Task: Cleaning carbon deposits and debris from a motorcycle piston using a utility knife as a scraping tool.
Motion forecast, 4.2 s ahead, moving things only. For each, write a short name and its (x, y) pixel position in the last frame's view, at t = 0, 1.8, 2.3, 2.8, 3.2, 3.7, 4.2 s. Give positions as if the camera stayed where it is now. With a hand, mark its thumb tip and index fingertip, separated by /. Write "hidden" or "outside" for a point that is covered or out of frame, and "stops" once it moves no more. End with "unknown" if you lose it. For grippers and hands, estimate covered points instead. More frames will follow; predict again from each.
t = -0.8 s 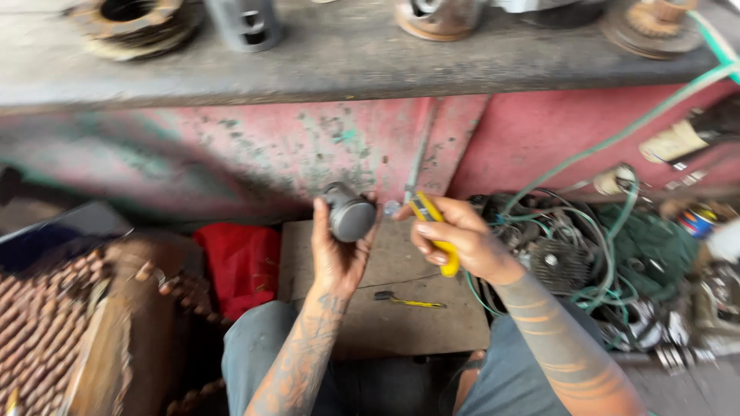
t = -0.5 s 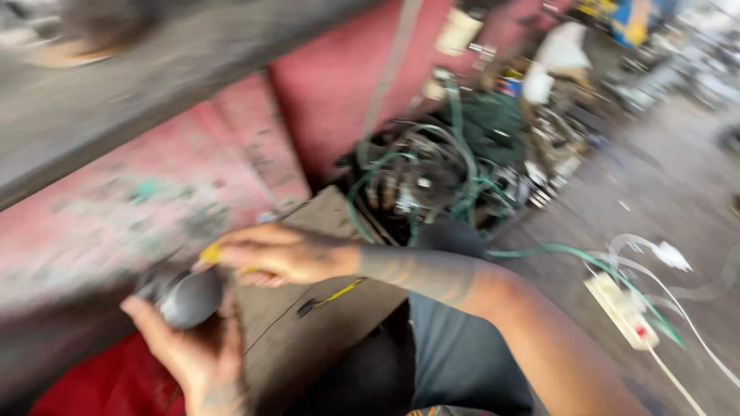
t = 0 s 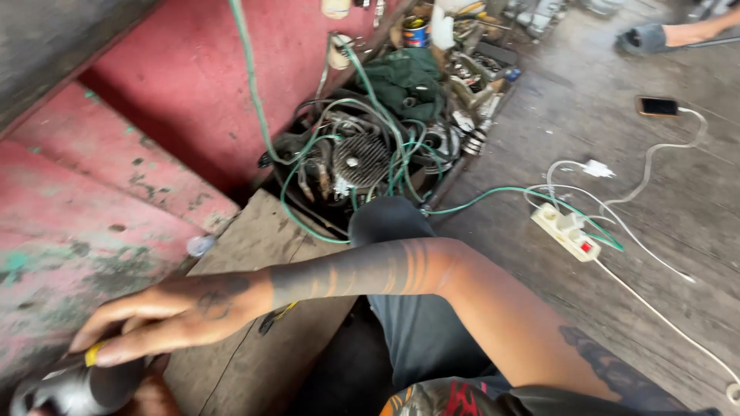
gray metal piston: (79, 386) (303, 305) (288, 251) (285, 240) (287, 229) stops
yellow utility knife: (95, 354) (514, 145) (485, 237) (492, 221) (477, 233) stops
left hand: (42, 398)/(76, 341) (299, 302)/(297, 301) (304, 258)/(265, 236) (297, 251)/(275, 228) (307, 239)/(276, 212) (385, 183)/(355, 133) (353, 170)/(353, 139)
right hand: (108, 359)/(78, 358) (506, 117)/(500, 106) (483, 212)/(478, 211) (487, 217)/(489, 214) (473, 235)/(480, 220) stops

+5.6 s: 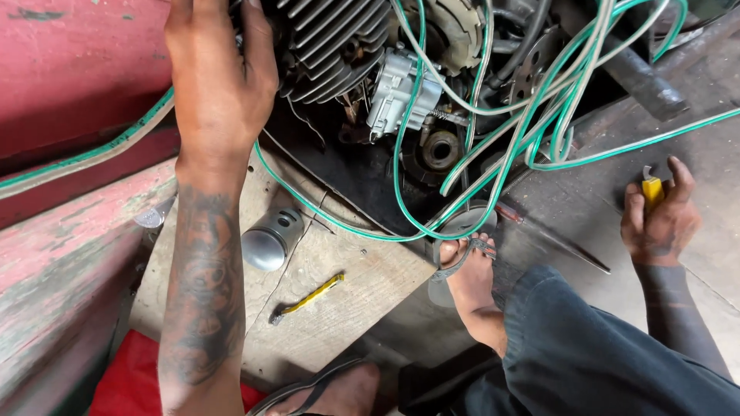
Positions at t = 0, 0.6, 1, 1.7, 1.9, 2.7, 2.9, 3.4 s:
yellow utility knife: (651, 191) (656, 192) (656, 191) (651, 192) (651, 193) (636, 198) stops
finned cylinder head with spark plug: (318, 40) (299, 45) (284, 48) stops
green and white cable: (538, 110) (538, 110) (538, 110) (513, 122) (508, 115) (510, 119) (517, 83) (524, 19)
right hand: (637, 190)/(675, 160) (641, 193)/(676, 161) (641, 191)/(673, 161) (639, 190)/(675, 162) (636, 190)/(675, 163) (628, 189)/(660, 171) (627, 189)/(656, 173) (626, 191)/(652, 177)

